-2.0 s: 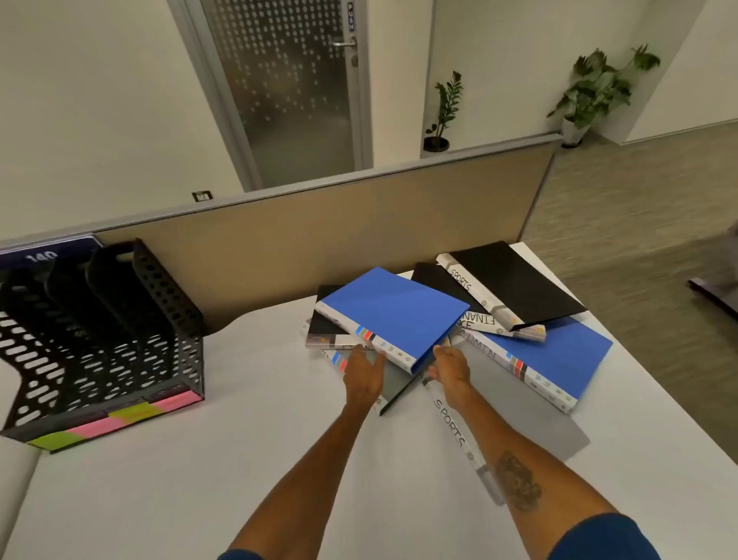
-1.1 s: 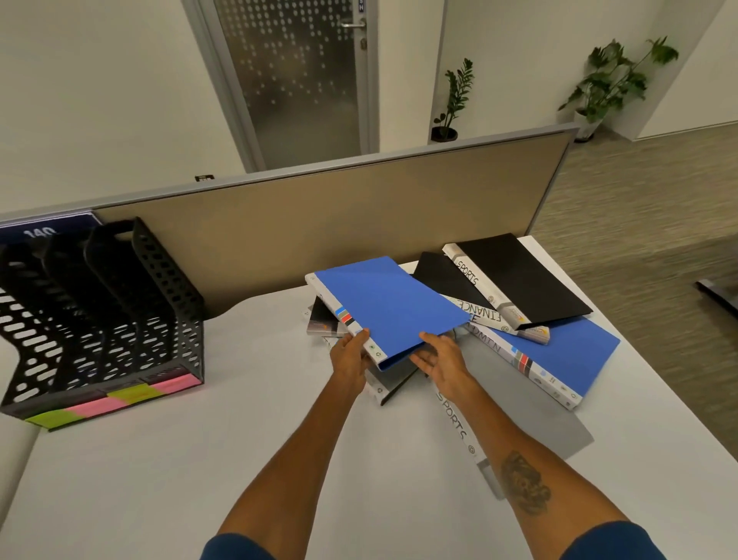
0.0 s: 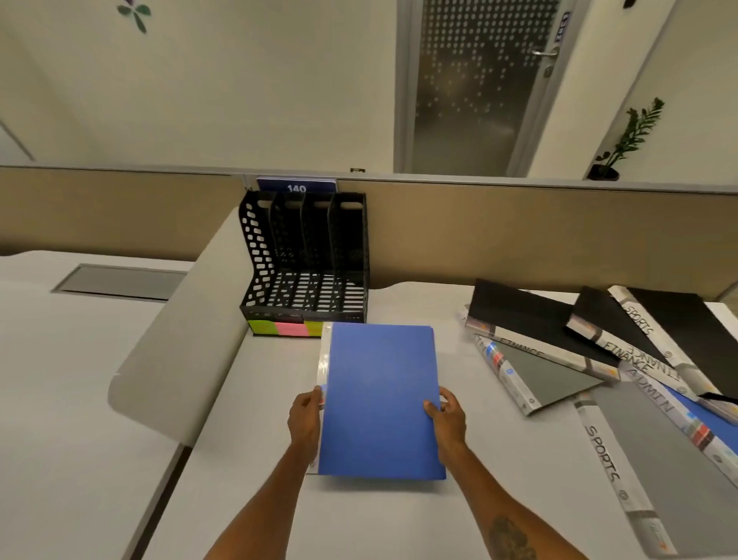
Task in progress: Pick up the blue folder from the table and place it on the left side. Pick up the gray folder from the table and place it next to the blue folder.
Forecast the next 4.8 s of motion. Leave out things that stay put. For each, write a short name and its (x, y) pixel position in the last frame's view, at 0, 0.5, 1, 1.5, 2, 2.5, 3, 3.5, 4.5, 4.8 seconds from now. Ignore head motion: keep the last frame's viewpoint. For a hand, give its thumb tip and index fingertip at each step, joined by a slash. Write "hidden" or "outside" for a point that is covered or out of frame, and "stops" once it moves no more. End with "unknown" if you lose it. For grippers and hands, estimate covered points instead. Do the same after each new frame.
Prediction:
blue folder: (378, 398) (311, 409) (275, 404) (267, 414) (261, 410) stops
gray folder labeled SPORTS: (669, 468) (669, 468) (669, 468) (669, 468) (669, 468) (669, 468) (669, 468) (658, 465) (718, 490) (638, 399)
left hand: (317, 391)/(322, 401) (272, 402)/(249, 402) (266, 408)/(235, 390) (255, 413)/(227, 400) (329, 389)/(311, 363) (451, 384)/(429, 354) (549, 430)/(524, 397) (593, 468)/(571, 448) (657, 463)/(667, 465) (649, 417)/(641, 402)
right hand: (423, 405)/(432, 393) (349, 423)/(350, 413) (319, 420)/(320, 419) (313, 430)/(313, 424) (358, 402)/(368, 379) (475, 396)/(490, 373) (584, 443)/(599, 420) (619, 500)/(641, 463) (659, 470)/(665, 459) (636, 423)/(656, 409)

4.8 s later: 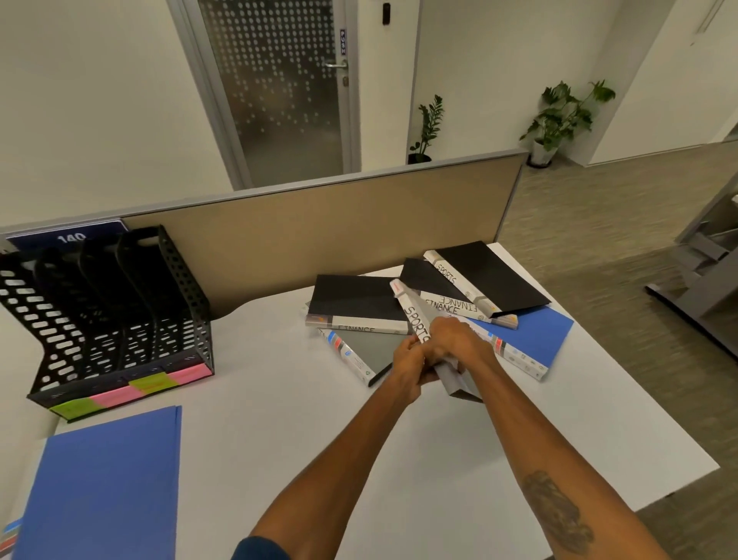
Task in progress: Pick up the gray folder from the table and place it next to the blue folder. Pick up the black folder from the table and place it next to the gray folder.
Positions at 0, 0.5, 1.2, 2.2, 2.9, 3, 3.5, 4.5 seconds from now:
gray folder labeled SPORTS: (438, 335) (346, 327) (256, 438) (253, 451) (232, 441) stops
left hand: (433, 347)/(430, 338) (303, 345)/(301, 336) (178, 479)/(176, 461) (180, 490)/(169, 481) (238, 435)/(232, 414) (266, 416)/(261, 396) (391, 358)/(384, 340) (462, 317)/(454, 315)
right hand: (424, 356)/(437, 339) (352, 328)/(367, 318) (274, 445)/(285, 432) (259, 465)/(277, 432) (297, 429)/(305, 403) (313, 414)/(319, 390) (416, 353)/(422, 337) (482, 319)/(491, 298)

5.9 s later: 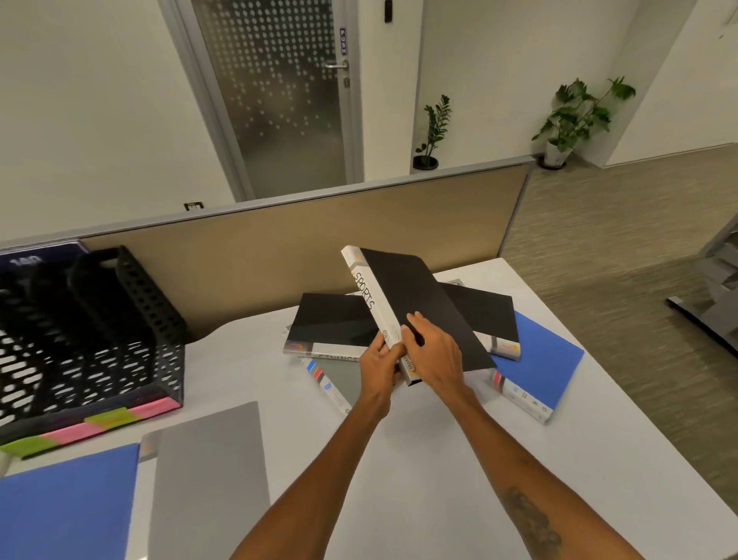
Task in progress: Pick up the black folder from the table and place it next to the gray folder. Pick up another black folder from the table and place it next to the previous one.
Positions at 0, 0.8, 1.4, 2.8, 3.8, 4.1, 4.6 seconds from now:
black folder labeled SPORTS: (413, 309) (272, 403) (239, 482) (212, 496) (199, 496) stops
black folder labeled FINANCE: (332, 324) (332, 324) (332, 324) (332, 324) (332, 324) (332, 324) (348, 329)
left hand: (400, 343)/(390, 332) (185, 490)/(190, 461) outside/(141, 552) outside (285, 444)/(276, 422) (333, 415)/(323, 397) (360, 383)/(349, 370)
right hand: (402, 330)/(410, 317) (289, 403)/(304, 396) (252, 489)/(274, 475) (230, 509)/(255, 488) (338, 437)/(352, 416) (390, 401)/(401, 391) (417, 360)/(429, 360)

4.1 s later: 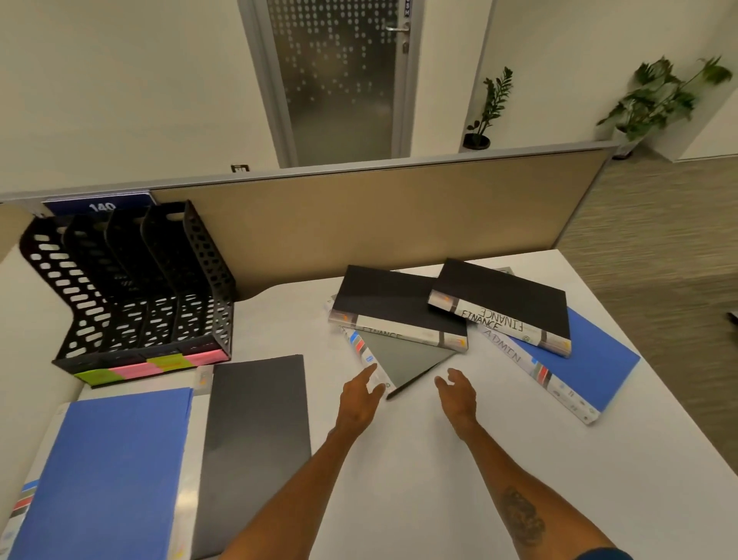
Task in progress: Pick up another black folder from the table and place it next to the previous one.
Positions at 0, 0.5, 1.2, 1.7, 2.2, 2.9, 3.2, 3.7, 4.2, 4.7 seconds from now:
black folder labeled FINANCE: (397, 305) (398, 304) (392, 305) (371, 308) (329, 333) (293, 455) (323, 448) (343, 431) (343, 431) (350, 429)
left hand: (384, 385)/(374, 367) (411, 358)/(398, 345) (404, 326)/(395, 331) (367, 322)/(358, 321) (296, 356)/(298, 347) (250, 470)/(253, 455) (287, 466)/(284, 443) (314, 445)/(312, 432) (318, 445)/(313, 432) (325, 447)/(313, 419)
right hand: (438, 379)/(448, 372) (466, 344)/(478, 345) (443, 339)/(443, 335) (405, 351)/(412, 339) (410, 345)/(412, 344) (347, 458)/(364, 437) (378, 457)/(396, 434) (384, 449)/(410, 425) (387, 449)/(409, 424) (391, 446)/(413, 422)

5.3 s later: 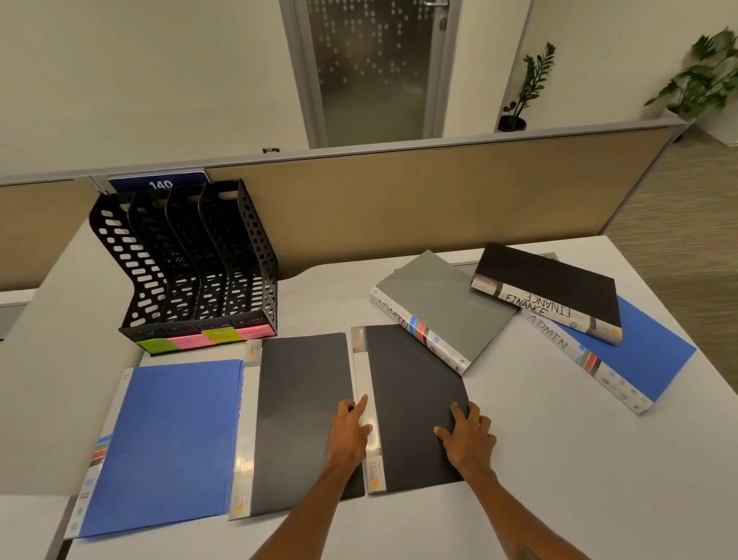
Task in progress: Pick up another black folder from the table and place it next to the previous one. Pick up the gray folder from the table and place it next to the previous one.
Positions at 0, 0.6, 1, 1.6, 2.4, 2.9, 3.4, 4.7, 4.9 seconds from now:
gray folder labeled ADMIN: (444, 309) (444, 309) (439, 307) (429, 293) (428, 299) (472, 371) (516, 391) (530, 394) (530, 393)
left hand: (371, 422)/(362, 397) (408, 386)/(396, 367) (433, 359)/(407, 351) (429, 308)/(416, 308) (410, 330)/(401, 322) (446, 403)/(440, 389) (491, 425)/(483, 417) (502, 425)/(482, 385) (498, 398)/(485, 372)
right hand: (436, 424)/(455, 404) (470, 385)/(467, 392) (466, 350)/(465, 361) (447, 323)/(450, 325) (499, 334)/(502, 334) (538, 405)/(559, 409) (529, 413)/(542, 396) (542, 413)/(550, 397) (554, 401)/(561, 390)

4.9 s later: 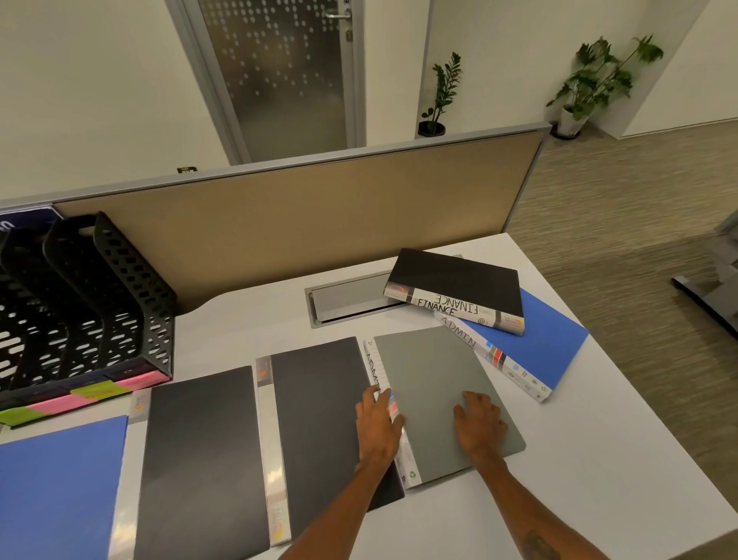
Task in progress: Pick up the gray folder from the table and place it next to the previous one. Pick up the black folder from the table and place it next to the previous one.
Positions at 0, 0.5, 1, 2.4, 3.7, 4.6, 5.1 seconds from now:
black folder labeled FINANCE twice: (455, 289) (455, 289) (457, 286) (414, 290) (315, 419) (331, 421) (330, 426)
left hand: (402, 413)/(390, 387) (437, 353)/(428, 338) (474, 333)/(458, 325) (406, 328)/(399, 315) (267, 473)/(264, 457) (278, 478)/(268, 463) (279, 488)/(269, 470)
right hand: (458, 406)/(466, 393) (506, 344)/(517, 344) (528, 316)/(521, 329) (473, 336)/(491, 327) (335, 459)/(353, 433) (329, 475)/(356, 439) (327, 478)/(352, 441)

